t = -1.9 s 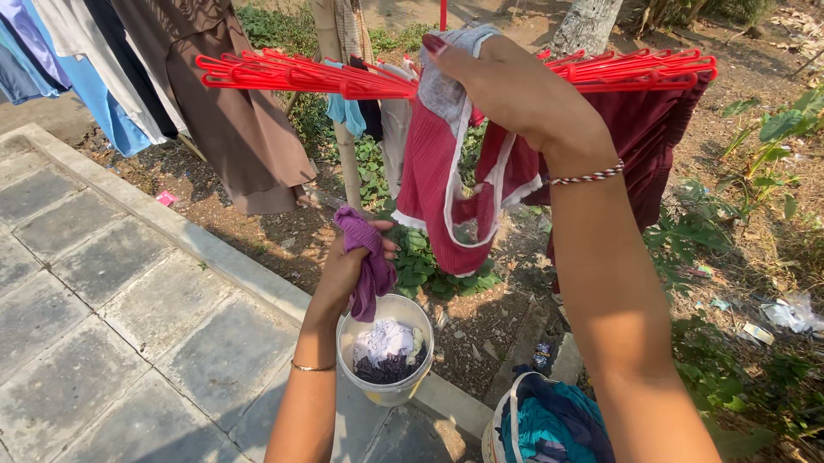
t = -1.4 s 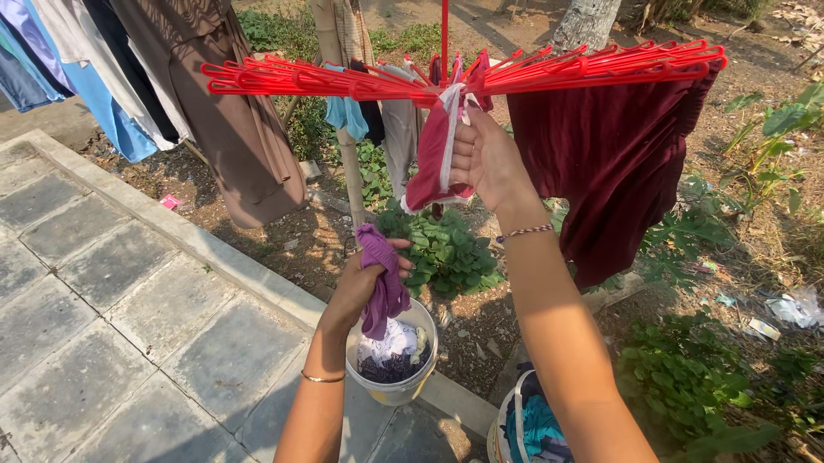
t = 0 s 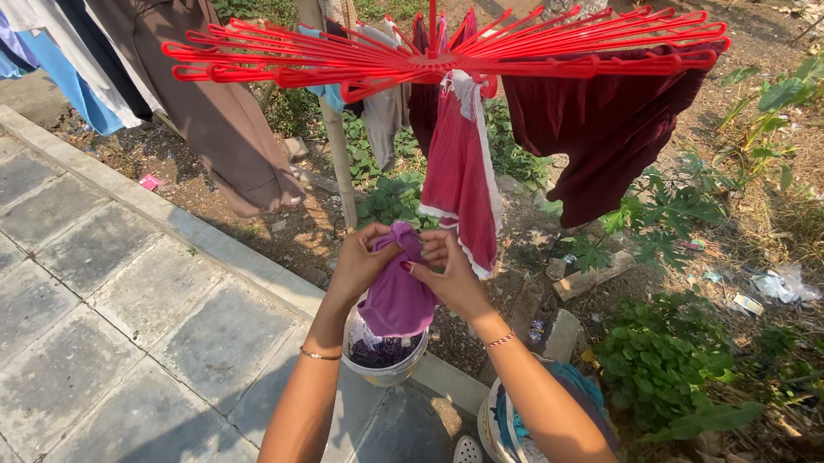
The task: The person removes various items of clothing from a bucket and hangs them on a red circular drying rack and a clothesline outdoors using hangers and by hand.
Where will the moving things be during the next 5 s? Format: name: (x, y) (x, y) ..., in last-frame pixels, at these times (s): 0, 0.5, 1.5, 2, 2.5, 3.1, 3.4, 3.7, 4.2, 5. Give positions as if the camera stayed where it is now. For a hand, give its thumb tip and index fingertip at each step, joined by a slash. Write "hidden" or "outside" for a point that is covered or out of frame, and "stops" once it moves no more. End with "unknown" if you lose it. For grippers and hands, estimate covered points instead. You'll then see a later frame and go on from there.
purple underwear: (397, 286) (375, 267) (330, 248) (344, 256) (305, 152) (371, 66) (361, 114) (381, 127) (386, 153) (344, 188)
red circular drying rack: (434, 62) (434, 62) (434, 62) (434, 62) (434, 62) (459, 45) (467, 55) (481, 54) (474, 48) (468, 50)
left hand: (402, 246)/(401, 236) (363, 221)/(357, 212) (329, 250)/(320, 200) (314, 230)/(327, 223) (222, 157)/(171, 139) (371, 73)/(358, 43) (335, 79)/(325, 35) (346, 121)/(330, 85) (388, 121)/(371, 111) (320, 246)/(310, 220)
right hand: (409, 265)/(418, 239) (395, 224)/(384, 219) (394, 218)/(386, 241) (367, 223)/(359, 224) (254, 42)/(250, 48) (406, 47)/(402, 39) (387, 44)/(385, 57) (419, 53)/(422, 48) (399, 93)/(389, 78) (382, 122)/(373, 95)

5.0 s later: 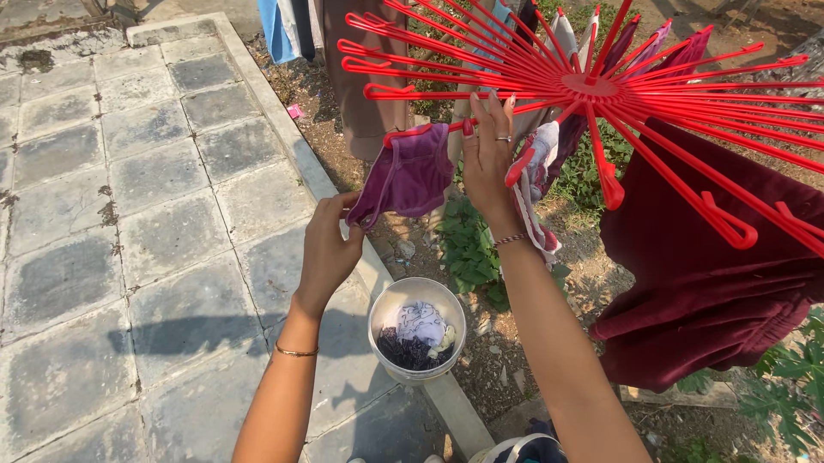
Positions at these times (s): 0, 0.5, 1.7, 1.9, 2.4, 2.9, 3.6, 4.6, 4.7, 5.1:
purple underwear: (406, 176) (619, 301) stops
red circular drying rack: (590, 87) hidden hidden hidden hidden hidden (600, 100) stops
cream undershirt: (444, 340) (444, 340) (448, 346) (444, 352) (385, 349) (333, 332) (449, 372) (607, 435) (599, 433) (738, 437)
left hand: (357, 219)/(358, 191) (292, 245)/(283, 218) (343, 346)/(348, 338) (349, 349)/(354, 344) (354, 351)/(359, 346) (303, 314)/(305, 317) (408, 345)/(415, 331) (618, 390)/(631, 353) (634, 410)/(658, 374) (623, 383)/(643, 363)
right hand: (465, 128)/(469, 100) (433, 138)/(452, 110) (438, 358)/(444, 344) (429, 358)/(449, 335) (380, 353)/(386, 357) (371, 336)/(372, 333) (491, 372)/(493, 362) (674, 458)/(685, 438) (654, 443)/(666, 423) outside

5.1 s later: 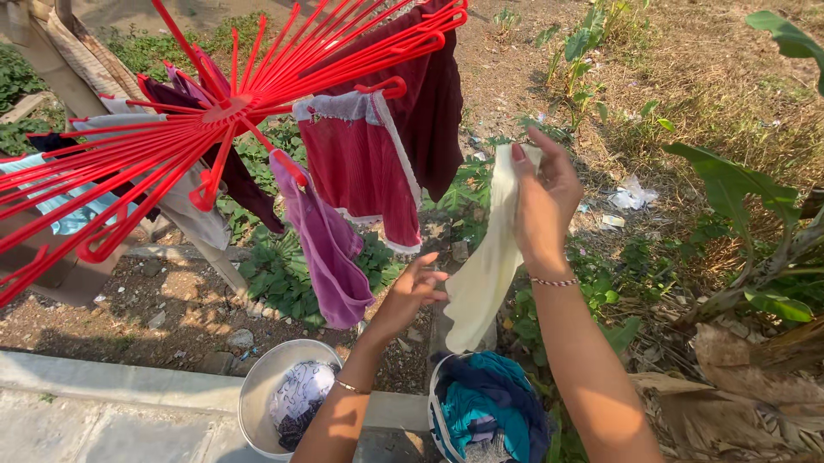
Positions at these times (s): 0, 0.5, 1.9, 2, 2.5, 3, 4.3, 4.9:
red circular drying rack: (229, 109) (229, 109) (227, 101) (221, 93) (317, 156) hidden hidden hidden
cream undershirt: (492, 251) (440, 116) (427, 203) (431, 197) (440, 105) (402, 222) hidden hidden
dark patterned pants: (299, 424) (299, 424) (299, 424) (299, 424) (299, 424) (299, 424) (328, 401) (312, 408)
left hand: (430, 280)/(432, 254) (363, 309)/(363, 290) (313, 194)/(316, 176) (315, 193)/(312, 173) (287, 208)/(258, 177) (182, 394)/(130, 376) (310, 445)/(307, 433) (316, 444)/(346, 441)
right hand: (511, 157)/(527, 134) outside (446, 133)/(435, 104) (439, 126)/(437, 108) (408, 156)/(411, 142) (387, 251)/(405, 235) (341, 429)/(313, 425) (358, 395)/(351, 396)

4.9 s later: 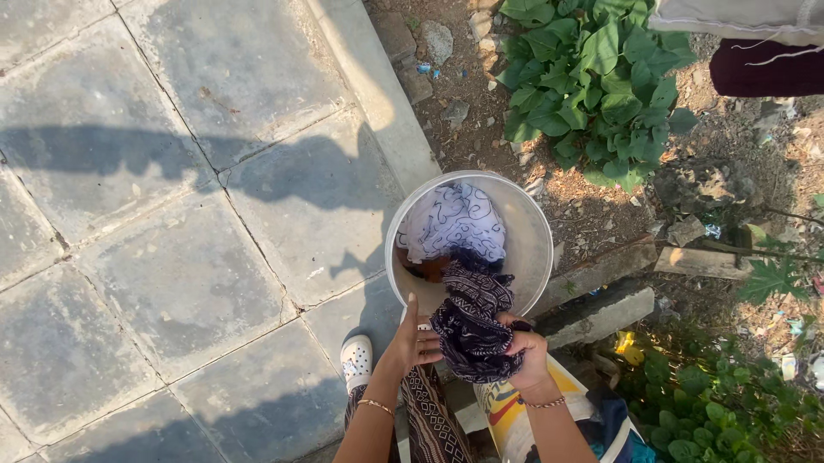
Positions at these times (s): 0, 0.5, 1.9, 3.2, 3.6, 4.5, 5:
dark patterned pants: (476, 322) (488, 263) (598, 419) outside outside (500, 441) outside
left hand: (413, 298)/(431, 318) (479, 283)/(473, 232) (551, 436)/(535, 371) outside outside (528, 393)/(535, 365) (498, 419)/(437, 433)
right hand: (505, 334)/(493, 316) (579, 318)/(569, 300) outside/(782, 423) outside outside outside outside

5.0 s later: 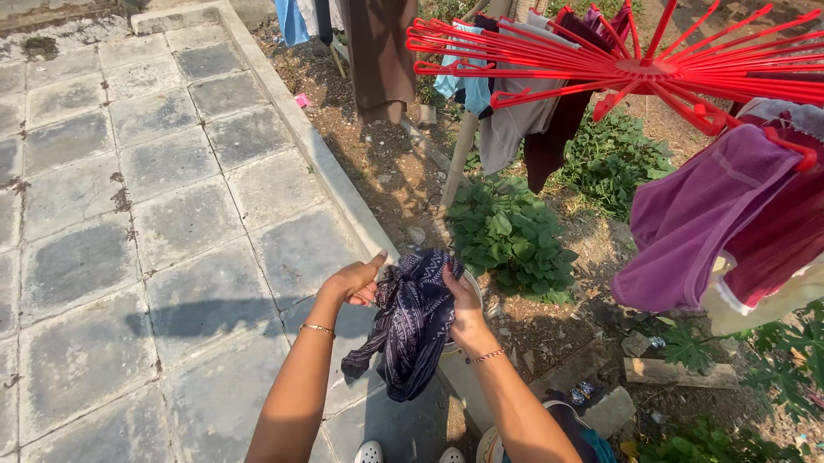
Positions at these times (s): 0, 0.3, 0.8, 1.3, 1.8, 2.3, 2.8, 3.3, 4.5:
dark patterned pants: (415, 319) (423, 331) (426, 275) (423, 289) (437, 298) (431, 287) (424, 299) (427, 308) (336, 248)
left hand: (389, 255)/(376, 289) (398, 297)/(405, 311) (346, 204)/(356, 198) (472, 211)/(473, 192) (448, 228)/(427, 210) (527, 280)/(522, 261) (434, 255)/(419, 240) (412, 241)/(400, 222) (288, 156)/(196, 81)
right hand: (446, 271)/(434, 268) (424, 286)/(414, 285) (479, 293)/(471, 289) (445, 255)/(438, 247) (418, 226)/(409, 216) (412, 252)/(405, 241) (390, 261)/(382, 248) (461, 296)/(456, 283) (305, 222)/(315, 161)

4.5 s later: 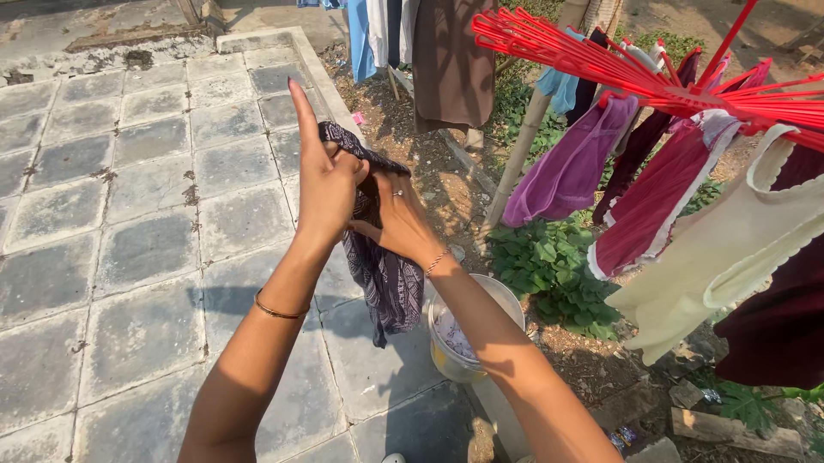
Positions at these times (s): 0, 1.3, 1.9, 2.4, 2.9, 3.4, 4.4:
dark patterned pants: (384, 251) (332, 139) (343, 51) (306, 26) outside outside outside
left hand: (352, 161)/(285, 90) (289, 82)/(280, 77) (299, 5)/outside (270, 0)/outside outside outside outside
right hand: (357, 225)/(372, 169) (356, 55)/(371, 65) (374, 27)/(381, 26) outside outside outside outside

